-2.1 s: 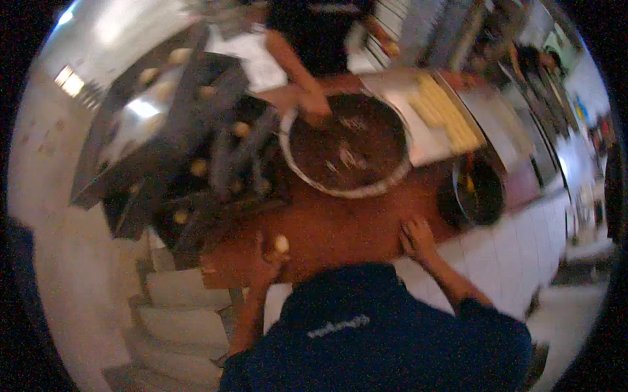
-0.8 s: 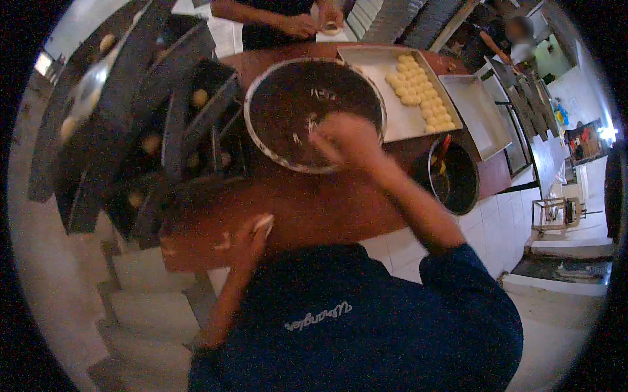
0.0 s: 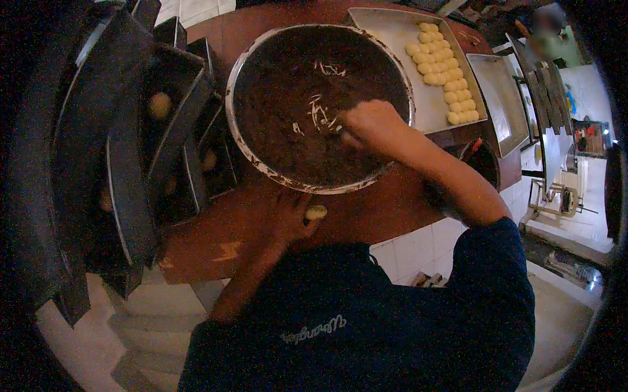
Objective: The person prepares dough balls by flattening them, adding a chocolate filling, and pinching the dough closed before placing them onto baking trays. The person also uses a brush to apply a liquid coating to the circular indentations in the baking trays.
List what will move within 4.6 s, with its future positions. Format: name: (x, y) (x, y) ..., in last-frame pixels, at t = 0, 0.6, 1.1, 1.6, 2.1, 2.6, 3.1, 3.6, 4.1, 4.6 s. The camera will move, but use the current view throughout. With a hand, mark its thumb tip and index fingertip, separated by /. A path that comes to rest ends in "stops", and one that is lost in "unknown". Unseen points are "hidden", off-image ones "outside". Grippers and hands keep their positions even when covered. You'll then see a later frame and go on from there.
round dough ball: (315, 213) (315, 203) (273, 213) (250, 219) (229, 239) (272, 255) (272, 266) (285, 257) (270, 259) (256, 259)
small metal filling spatula: (339, 122) (346, 159) (313, 201) (315, 229) hidden hidden hidden hidden hidden hidden
left hand: (318, 217)/(310, 185) (320, 209)/(311, 178) (272, 216)/(276, 203) (214, 230)/(229, 213) (205, 258)/(219, 234) (266, 261)/(263, 240) (255, 252)/(262, 223) (283, 264)/(264, 226) (282, 264)/(262, 232) (286, 250)/(271, 238)
right hand: (349, 134)/(351, 128) (353, 157)/(345, 156) (336, 211)/(318, 191) (327, 232)/(311, 219) (308, 202)/(302, 193) (276, 248)/(271, 236) (288, 284)/(277, 275) (294, 268)/(282, 249) (293, 284)/(282, 276) (311, 296)/(300, 283)

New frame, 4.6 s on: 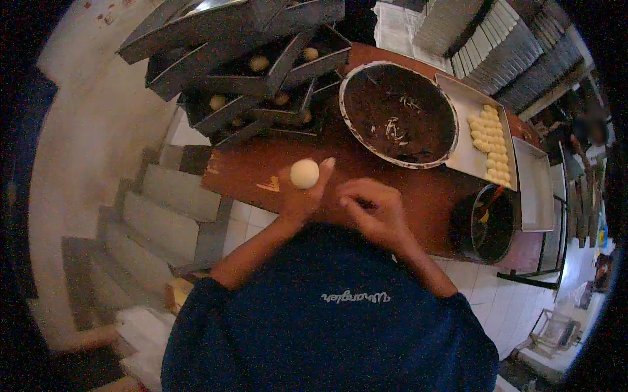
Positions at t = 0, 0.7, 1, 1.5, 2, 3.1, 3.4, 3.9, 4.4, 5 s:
round dough ball: (304, 173) (329, 181) (336, 184) (345, 187) (181, 60) (135, 42) stops
cluster of dough pieces: hidden hidden hidden hidden hidden hidden hidden hidden (529, 136) (342, 185)
left hand: (332, 174)/(325, 166) (287, 169)/(270, 157) (293, 177)/(275, 156) (287, 165)/(271, 158) (299, 178)/(283, 165) (280, 168)/(265, 155) (276, 162)/(260, 150) (286, 181)/(269, 172) (295, 182)/(283, 172) (319, 176)/(319, 166)
right hand: (333, 212)/(333, 191) (328, 195)/(333, 187) (331, 189)/(332, 178) (333, 185)/(332, 178) (214, 83)/(204, 78) (270, 128)/(267, 111) (464, 140)/(462, 140) (481, 164)/(487, 152) (535, 140)/(528, 127) (359, 191)/(363, 186)

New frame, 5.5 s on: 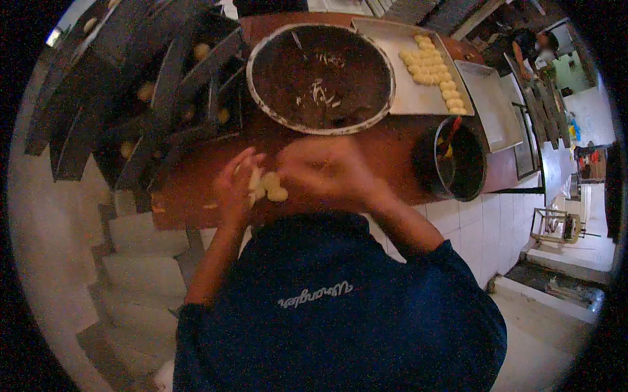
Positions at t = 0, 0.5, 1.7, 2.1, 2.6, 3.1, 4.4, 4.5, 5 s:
round dough ball: (254, 179) (213, 193) (222, 196) (230, 159) (208, 179) (236, 181) (349, 198) hidden hidden
small metal filling spatula: hidden (324, 85) (271, 147) (298, 165) hidden hidden hidden hidden hidden
left hand: (254, 166)/(251, 150) (218, 190)/(201, 178) (222, 191)/(226, 187) (196, 161)/(214, 149) (179, 192)/(196, 175) (238, 184)/(233, 169) (217, 205)/(203, 187) (197, 200)/(186, 192) (192, 192)/(183, 185)
right hand: (301, 163)/(306, 154) (334, 89)/(328, 86) (304, 158)/(285, 142) (306, 166)/(297, 149) (268, 145)/(258, 123) (245, 189)/(231, 171) (342, 196)/(348, 188) (332, 172)/(339, 167) (327, 173)/(331, 165)

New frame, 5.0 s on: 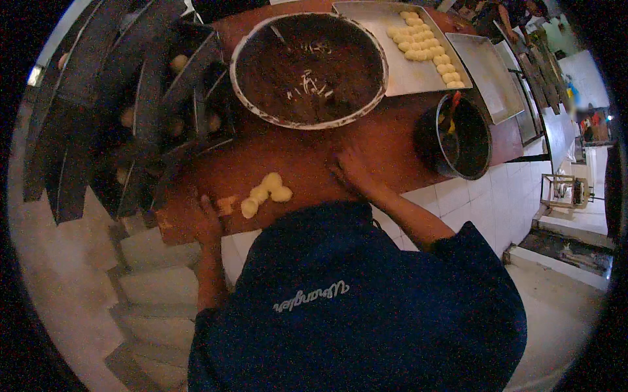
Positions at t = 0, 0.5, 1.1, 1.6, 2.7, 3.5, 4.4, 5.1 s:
round dough ball: hidden hidden (49, 82) (31, 119) (31, 119) (31, 119) hidden hidden
round dough ball: hidden hidden hidden hidden (194, 197) (197, 197) (202, 171) (205, 179)
small metal filling spatula: hidden hidden hidden hidden (283, 88) (288, 105) (215, 169) hidden
left hand: (204, 196)/(193, 190) (210, 194)/(200, 190) (229, 185)/(220, 185) (225, 186)/(214, 183) (196, 198)/(179, 183) (203, 199)/(190, 192) (172, 174)/(191, 160) (195, 183)/(204, 167)
right hand: (334, 158)/(336, 149) (358, 160)/(357, 148) unknown

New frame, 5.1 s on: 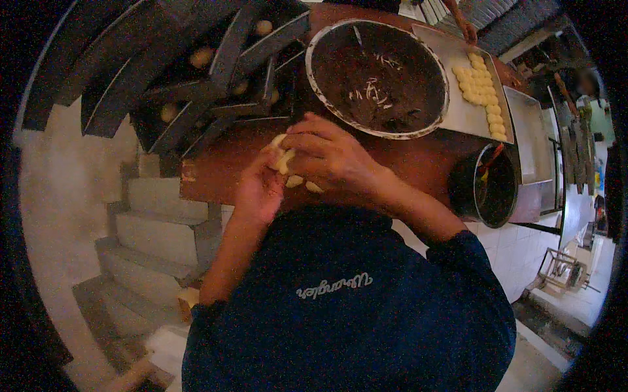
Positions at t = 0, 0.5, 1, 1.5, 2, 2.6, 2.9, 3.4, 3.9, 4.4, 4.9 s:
round dough ball: (282, 154) (297, 157) (313, 163) (342, 178) (378, 175) (402, 173) (408, 180) stops
red-handled pastry brush: (492, 161) (492, 161) (492, 161) (492, 161) (492, 161) (492, 161) (492, 161) (483, 179) (523, 95) hidden (93, 15)
metal baking tray with dark circles: hidden hidden hidden hidden hidden hidden hidden hidden outside outside (82, 23)
left hand: (267, 154)/(278, 141) (291, 159)/(292, 142) (316, 178)/(308, 148) (351, 184)/(344, 167) (256, 172)/(243, 162) (252, 170)/(240, 161) (248, 173)/(237, 164) (235, 179)/(225, 171) unknown
right hand: (303, 164)/(296, 151) (308, 160)/(309, 151) (328, 179)/(319, 163) (345, 190)/(346, 172) (374, 165)/(380, 163) (393, 174)/(399, 166) (472, 163)/(482, 158) (475, 177)/(477, 166) (543, 106)/(539, 95) unknown

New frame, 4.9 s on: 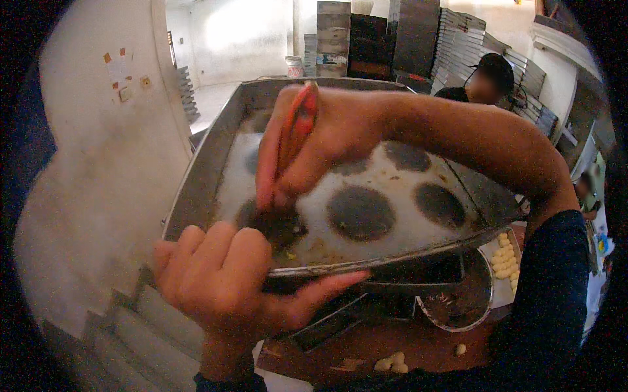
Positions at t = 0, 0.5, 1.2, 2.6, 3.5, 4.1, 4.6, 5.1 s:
red-handled pastry brush: (293, 147) (378, 89) (286, 130) (307, 102) (422, 90) (377, 165) (452, 126) (555, 317)
metal baking tray with dark circles: (339, 181) (366, 168) (343, 171) (351, 166) (370, 167) (367, 182) (401, 170) (427, 178)
left hand: (350, 266)/(254, 286) (296, 257)/(247, 254) (362, 249)/(284, 263) (353, 238)/(275, 252) (349, 242)/(271, 248) (353, 258)/(283, 275) (340, 226)/(260, 234) (378, 279)/(330, 230)
right hand: (287, 155)/(272, 153) (362, 112)/(350, 104) (283, 151)/(254, 134) (321, 99)/(330, 89) (404, 89)/(395, 96) (370, 169)/(351, 169) (486, 149)/(467, 135) (558, 314)/(555, 310)

